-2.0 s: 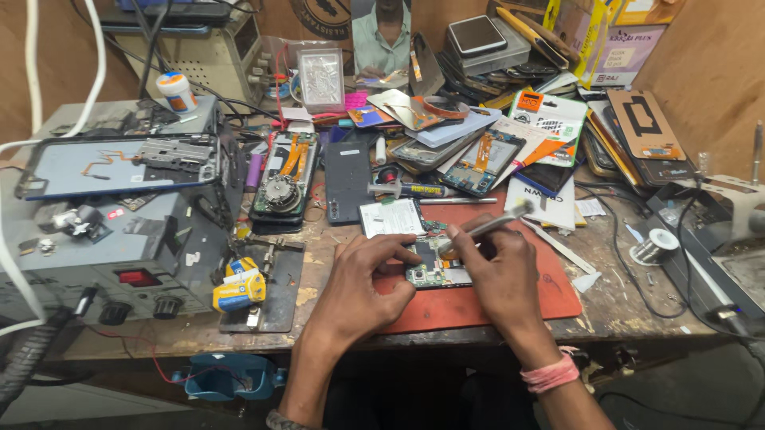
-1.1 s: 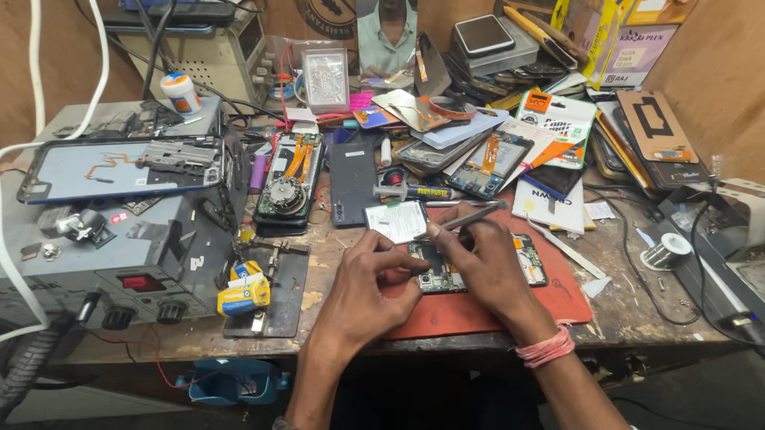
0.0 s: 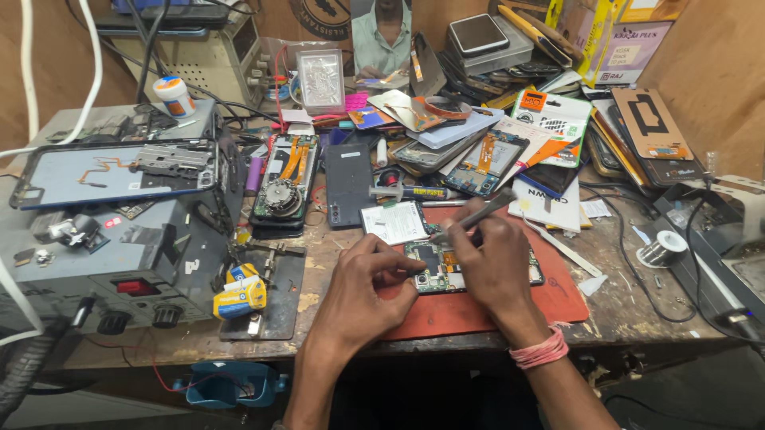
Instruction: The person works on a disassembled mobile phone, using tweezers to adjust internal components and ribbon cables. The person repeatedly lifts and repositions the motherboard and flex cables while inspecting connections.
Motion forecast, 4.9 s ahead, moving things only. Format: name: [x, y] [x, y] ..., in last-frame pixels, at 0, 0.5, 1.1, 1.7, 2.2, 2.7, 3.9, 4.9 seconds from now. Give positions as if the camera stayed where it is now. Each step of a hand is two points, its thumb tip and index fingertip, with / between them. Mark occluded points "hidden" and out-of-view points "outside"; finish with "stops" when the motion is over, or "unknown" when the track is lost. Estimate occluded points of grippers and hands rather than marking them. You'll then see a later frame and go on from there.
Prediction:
silver precision screwdriver: [475, 216] [485, 215] [603, 205] [583, 231] stops
left hand: [411, 281]/[423, 265] [409, 285]/[421, 269] [416, 288]/[421, 272] [533, 299]/[520, 248] [545, 299]/[519, 241] [543, 299]/[523, 240] [542, 301]/[526, 249] [542, 302]/[528, 249]
right hand: [452, 222]/[459, 231] [463, 224]/[467, 233] [551, 201]/[544, 204] [551, 236]/[547, 241] [556, 237]/[552, 242] [558, 231]/[552, 237] [559, 238]/[552, 245] [561, 235]/[551, 244]

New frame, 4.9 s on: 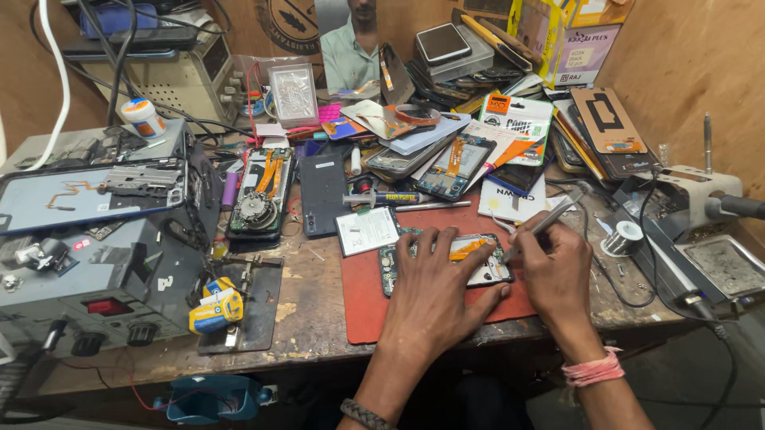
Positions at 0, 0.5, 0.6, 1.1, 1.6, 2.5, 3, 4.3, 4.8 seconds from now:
silver precision screwdriver: [547, 221] [542, 225] [549, 225] [472, 238] [459, 244] [459, 246] [458, 244] [448, 255] [448, 254]
left hand: [505, 293]/[490, 243] [405, 265]/[401, 237] [396, 270]/[390, 243] [390, 268]/[389, 252] [392, 267]/[385, 265] [377, 261]/[381, 254] [390, 279]/[385, 270] [376, 266]/[377, 257] [392, 277]/[386, 273]
right hand: [523, 228]/[515, 237] [519, 232]/[516, 240] [521, 232]/[519, 236] [440, 249]/[442, 249] [429, 258]/[428, 260] [431, 264]/[433, 269] [428, 261]/[429, 262] [416, 264]/[408, 254] [422, 258]/[414, 249]

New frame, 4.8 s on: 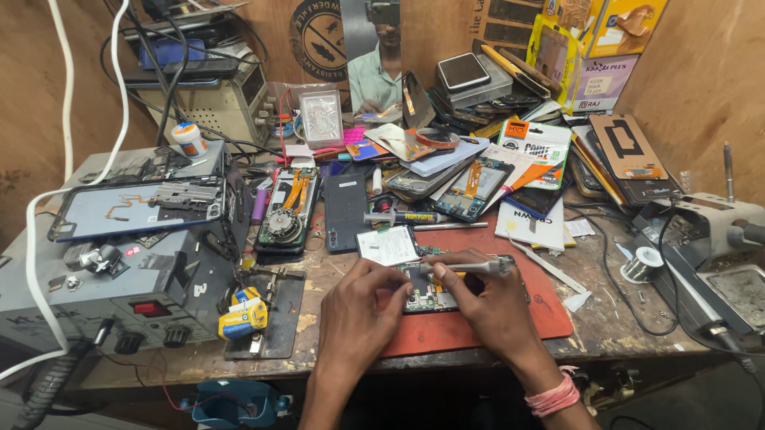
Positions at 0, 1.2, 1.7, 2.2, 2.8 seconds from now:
left hand: [409, 287]/[404, 284] [403, 286]/[401, 277] [404, 285]/[397, 282] [408, 288]/[402, 284] [385, 264]/[379, 274]

